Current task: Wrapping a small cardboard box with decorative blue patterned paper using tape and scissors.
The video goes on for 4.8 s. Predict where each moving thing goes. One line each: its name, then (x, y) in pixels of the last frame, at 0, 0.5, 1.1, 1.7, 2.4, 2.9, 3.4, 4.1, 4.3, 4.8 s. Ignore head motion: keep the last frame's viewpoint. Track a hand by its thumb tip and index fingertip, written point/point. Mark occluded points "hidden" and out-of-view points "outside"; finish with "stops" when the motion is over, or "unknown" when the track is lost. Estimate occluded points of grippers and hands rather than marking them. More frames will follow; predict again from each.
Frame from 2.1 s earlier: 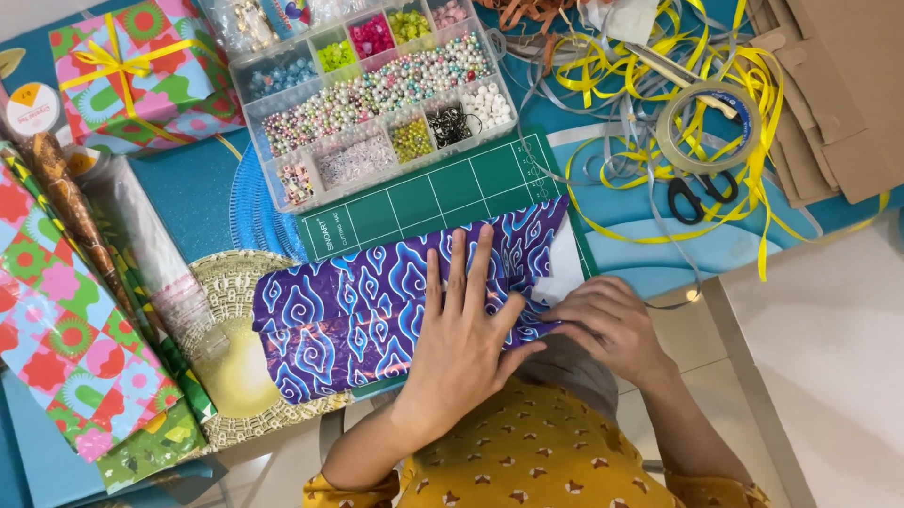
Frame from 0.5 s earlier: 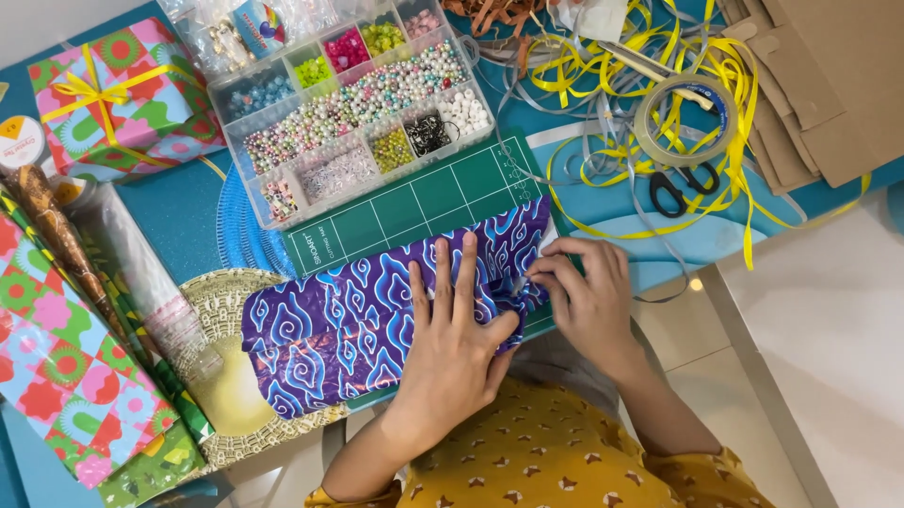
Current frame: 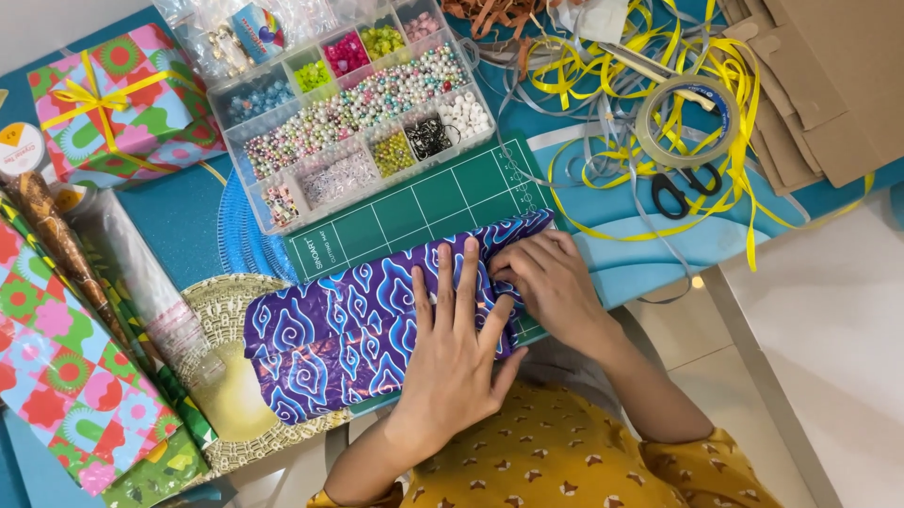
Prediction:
left hand: (530, 346)/(507, 302) (517, 329)/(496, 310) (497, 339)/(486, 267) (487, 330)/(483, 270) (486, 331)/(484, 270) (511, 338)/(486, 275) (494, 335)/(487, 288) (489, 333)/(484, 294) (486, 348)/(488, 295) (475, 356)/(497, 344)
right hand: (512, 266)/(498, 272) (500, 267)/(497, 268) (498, 283)/(509, 281) (503, 292)/(526, 265) (504, 374)/(498, 338) (510, 362)/(509, 344) (498, 316)/(509, 287) (492, 311)/(520, 267) (498, 322)/(512, 273) (514, 334)/(517, 338)

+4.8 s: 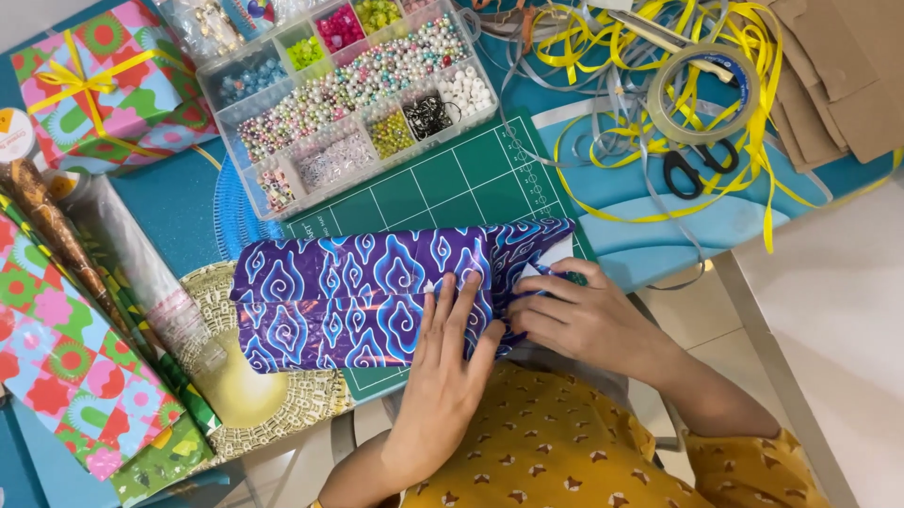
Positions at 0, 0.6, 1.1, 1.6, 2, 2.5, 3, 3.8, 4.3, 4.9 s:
left hand: (477, 342)/(499, 330) (488, 332)/(493, 327) (498, 325)/(495, 312) (483, 318)/(489, 286) (488, 317)/(493, 282) (495, 314)/(497, 287) (496, 307)/(490, 254) (486, 297)/(469, 268) (510, 312)/(496, 277) (500, 304)/(486, 287)
right hand: (517, 319)/(521, 324) (505, 298)/(506, 314) (505, 287)/(504, 292) (517, 261)/(528, 256) (502, 365)/(496, 325) (551, 281)/(536, 250) (505, 250)/(510, 231) (519, 283)/(530, 283) (520, 271)/(526, 263) (521, 267)/(529, 266)

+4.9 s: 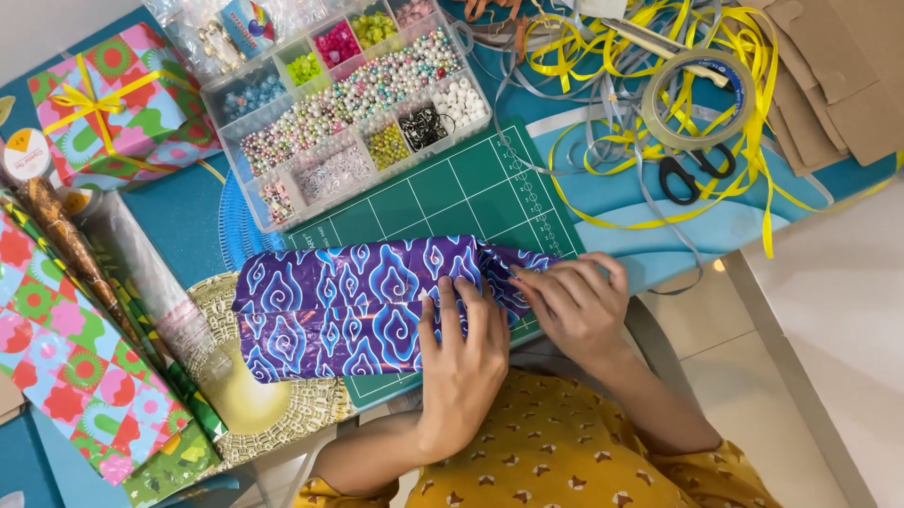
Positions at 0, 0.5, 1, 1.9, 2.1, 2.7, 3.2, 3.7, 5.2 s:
box in purple-blue patterned paper: (390, 308) (388, 307) (381, 296) (382, 295) (384, 296) (378, 295) (375, 296) stops
left hand: (492, 312)/(478, 295) (487, 317)/(484, 288) (469, 310)/(466, 309) (472, 293)/(476, 281) (478, 296)/(474, 284) (475, 306)/(473, 282) (474, 334)/(481, 296) (476, 321)/(472, 320) (483, 307)/(476, 320)
right hand: (513, 275)/(521, 273) (503, 306)/(498, 299) (489, 336)/(489, 329) (513, 268)/(495, 250) (493, 263)/(471, 235) (483, 262)/(455, 230) (506, 298)/(494, 246) (506, 292)/(528, 244) (553, 316)/(552, 307)

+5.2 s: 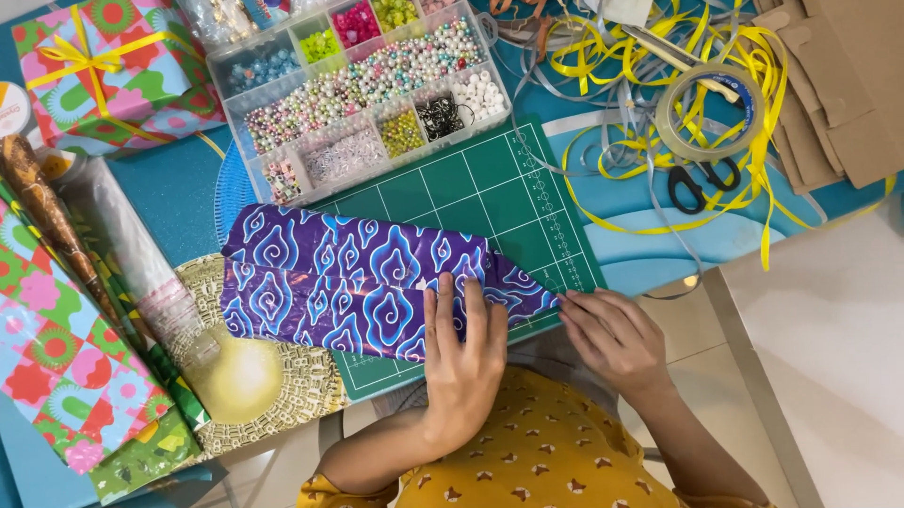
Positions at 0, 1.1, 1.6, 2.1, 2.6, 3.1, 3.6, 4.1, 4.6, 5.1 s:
box in purple-blue patterned paper: (380, 286) (370, 264) (362, 269) (366, 265) (372, 261) (365, 251) (360, 256) stops
left hand: (497, 299)/(488, 312) (444, 354)/(463, 315) (435, 335)/(441, 320) (443, 358)/(444, 333) (480, 392)/(454, 407) (458, 360)/(464, 343) (437, 361)/(427, 341) (427, 338)/(423, 328) (420, 343)/(423, 328) (422, 331)/(425, 325)
right hand: (561, 313)/(562, 304) (512, 371)/(492, 340) (491, 368)/(486, 350) (492, 365)/(482, 338) (498, 335)/(490, 326) (489, 367)/(473, 347) (493, 403)/(458, 352) (465, 382)/(479, 365) (461, 365)/(473, 358) (477, 372)/(492, 369)

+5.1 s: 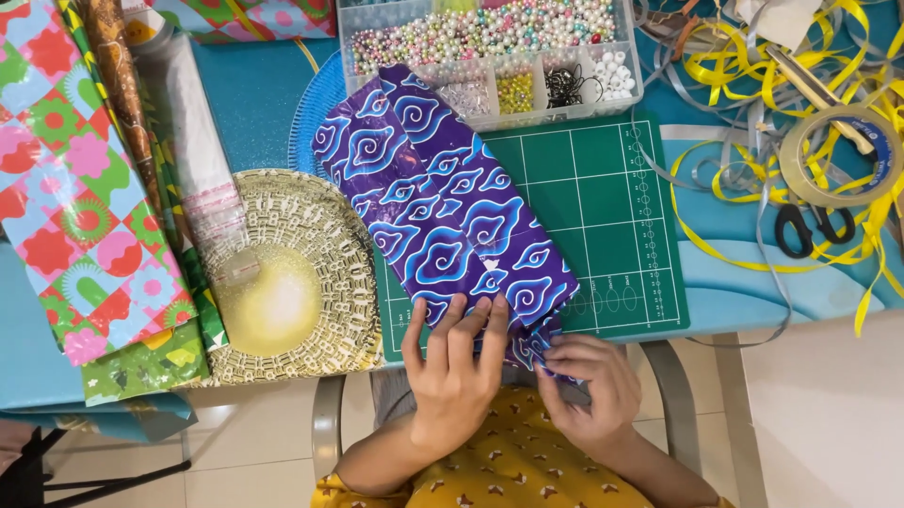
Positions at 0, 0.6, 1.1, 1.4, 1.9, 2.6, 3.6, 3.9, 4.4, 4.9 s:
left hand: (494, 305)/(502, 299) (499, 328)/(501, 303) (495, 317)/(498, 300) (501, 322)/(499, 300) (529, 340)/(500, 304) (512, 324)/(498, 303) (513, 358)/(498, 343) (509, 347)/(489, 345) (513, 335)/(496, 323) (531, 328)/(506, 312)
right hand: (535, 365)/(553, 366) (496, 351)/(506, 358) (492, 369)/(497, 355) (585, 341)/(557, 327) (544, 359)/(544, 340) (549, 381)/(534, 356) (546, 369)/(562, 330) (551, 347)/(561, 322) (526, 339)/(549, 311) (538, 325)/(536, 303)

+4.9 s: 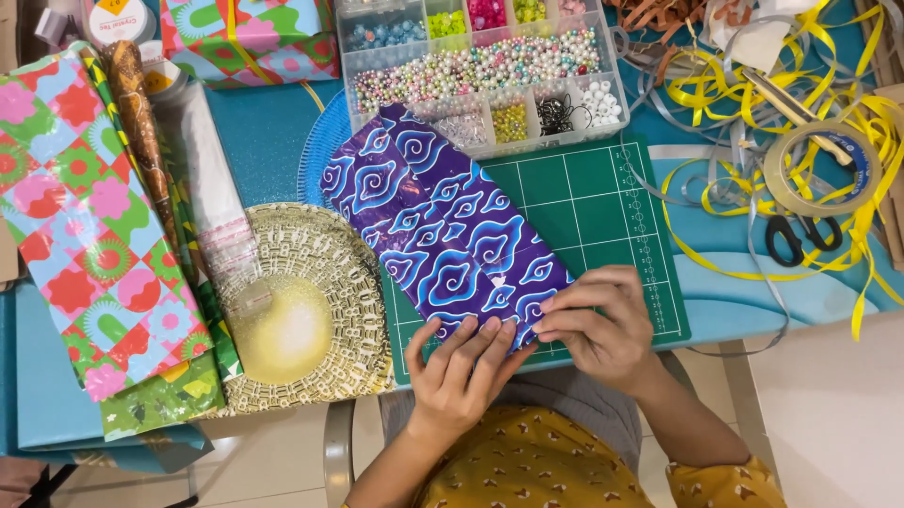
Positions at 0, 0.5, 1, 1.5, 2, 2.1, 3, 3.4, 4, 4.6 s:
box in purple-blue patterned paper: (445, 233) (449, 230) (452, 232) (451, 231) (460, 228) (459, 228) (455, 239) (456, 241) (460, 247) (460, 247)
roll of clear tape: (822, 168) (822, 168) (822, 168) (822, 168) (822, 168) (822, 168) (780, 254) (606, 355) (613, 413) (623, 419)
left hand: (535, 342)/(510, 328) (533, 336)/(519, 321) (518, 340)/(517, 337) (535, 337)/(525, 328) (534, 341)/(527, 332) (535, 336)/(526, 329) (534, 339)/(539, 321) (572, 406)/(542, 336) (640, 441)/(624, 381) (639, 445)/(636, 388)
right hand: (542, 339)/(538, 318) (536, 323)/(535, 313) (533, 301)/(560, 260) (535, 334)/(539, 313) (562, 328)/(548, 295) (632, 293)/(623, 262) (768, 308)/(792, 302) (625, 414)/(631, 387) (663, 483)/(675, 420) (657, 409)/(637, 399)

